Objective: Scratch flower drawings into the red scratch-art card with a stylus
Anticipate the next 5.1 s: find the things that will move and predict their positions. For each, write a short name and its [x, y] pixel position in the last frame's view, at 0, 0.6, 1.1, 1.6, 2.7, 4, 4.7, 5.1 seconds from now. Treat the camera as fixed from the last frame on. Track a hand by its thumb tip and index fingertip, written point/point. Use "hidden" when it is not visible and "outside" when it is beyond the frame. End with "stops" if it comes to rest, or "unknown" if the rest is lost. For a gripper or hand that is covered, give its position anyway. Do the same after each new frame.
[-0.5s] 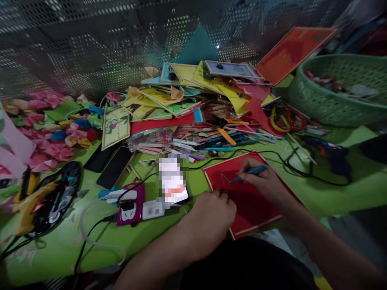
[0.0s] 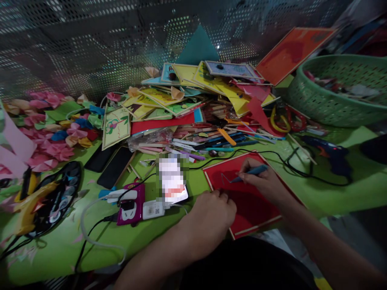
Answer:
right hand: [239, 174]/[243, 177] [237, 173]/[236, 172] [233, 174]/[238, 175] [235, 172]/[241, 175] [236, 172]/[241, 175] [235, 175]/[241, 178] [237, 176]/[241, 178] [238, 174]/[244, 176]

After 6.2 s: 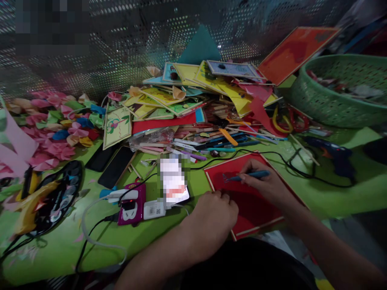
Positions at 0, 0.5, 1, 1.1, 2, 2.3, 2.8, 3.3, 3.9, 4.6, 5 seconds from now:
blue stylus pen: [248, 176] [249, 175] [246, 173] [246, 173] [246, 172] [244, 173] [245, 173] [245, 174] [244, 174] [241, 176] [240, 178]
left hand: [226, 215]/[229, 213] [227, 215]/[229, 214] [228, 215]/[229, 213] [228, 215]/[229, 213] [226, 217]/[229, 213] [227, 216]/[228, 213] [226, 217]/[229, 213] [227, 216]/[229, 212] [228, 222]/[229, 211] stops
right hand: [238, 174]/[243, 177] [238, 173]/[244, 175] [236, 171]/[241, 175] [236, 171]/[241, 175] [236, 170]/[241, 173] [234, 171]/[240, 175] [236, 171]/[241, 174] [235, 172]/[240, 176] [234, 173]/[238, 175] [232, 176]/[236, 177] [232, 178]/[234, 178]

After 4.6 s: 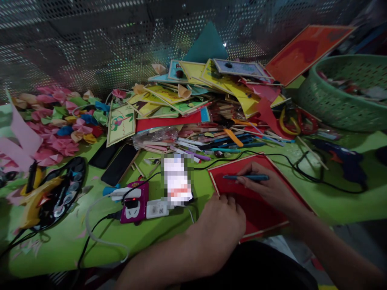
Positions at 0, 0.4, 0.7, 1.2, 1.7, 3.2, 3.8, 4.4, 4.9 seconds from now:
blue stylus pen: [246, 177] [245, 180] [246, 182] [250, 183] [254, 181] [253, 175] [259, 177] [262, 180] [262, 182]
right hand: [237, 178]/[241, 179] [237, 180]/[239, 180] [237, 181]/[240, 182] [239, 181]/[244, 183] [243, 178]/[249, 181] [242, 173]/[248, 176] [250, 174]/[256, 178] [251, 177]/[256, 181] [251, 178]/[256, 182]

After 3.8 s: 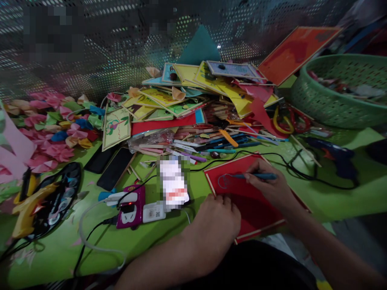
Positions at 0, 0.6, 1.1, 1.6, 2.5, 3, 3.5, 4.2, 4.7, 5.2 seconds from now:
blue stylus pen: [254, 176] [257, 180] [257, 182] [256, 173] [243, 177] [243, 178] [242, 177] [246, 175] [249, 176] [253, 174]
right hand: [245, 174]/[251, 178] [247, 177]/[251, 181] [246, 178]/[251, 181] [246, 172]/[245, 169] [234, 178]/[235, 176] [233, 178]/[235, 178] [233, 177]/[235, 176] [237, 174]/[239, 174] [240, 175]/[243, 175] [242, 173]/[246, 172]

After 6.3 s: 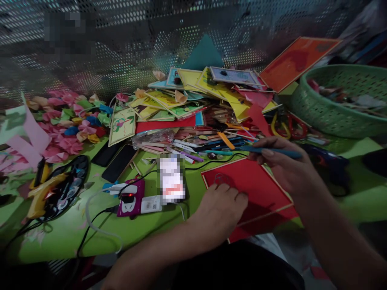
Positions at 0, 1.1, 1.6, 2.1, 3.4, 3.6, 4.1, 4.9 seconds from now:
blue stylus pen: [270, 151] [236, 168] [235, 171] [234, 171] [235, 170] stops
left hand: [241, 206]/[239, 204] [275, 223]/[275, 221] stops
right hand: [260, 149]/[257, 145] [227, 168]/[232, 168] [225, 172]/[230, 172] [224, 173]/[229, 172] [226, 171]/[231, 172] [227, 168]/[232, 170] stops

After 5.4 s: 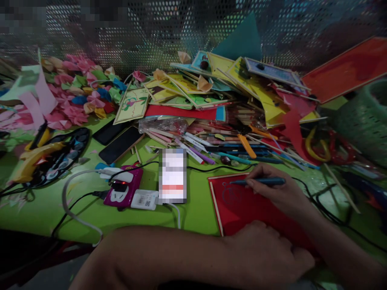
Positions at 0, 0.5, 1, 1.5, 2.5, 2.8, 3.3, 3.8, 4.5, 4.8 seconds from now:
right hand: [244, 180]/[250, 182] [249, 178]/[254, 183] [248, 180]/[253, 185] [251, 182]/[254, 181] [250, 183]/[254, 183] [249, 182]/[254, 182] [241, 187]/[246, 185] [241, 186]/[244, 186] [246, 182]/[250, 182] [246, 186]/[249, 184]

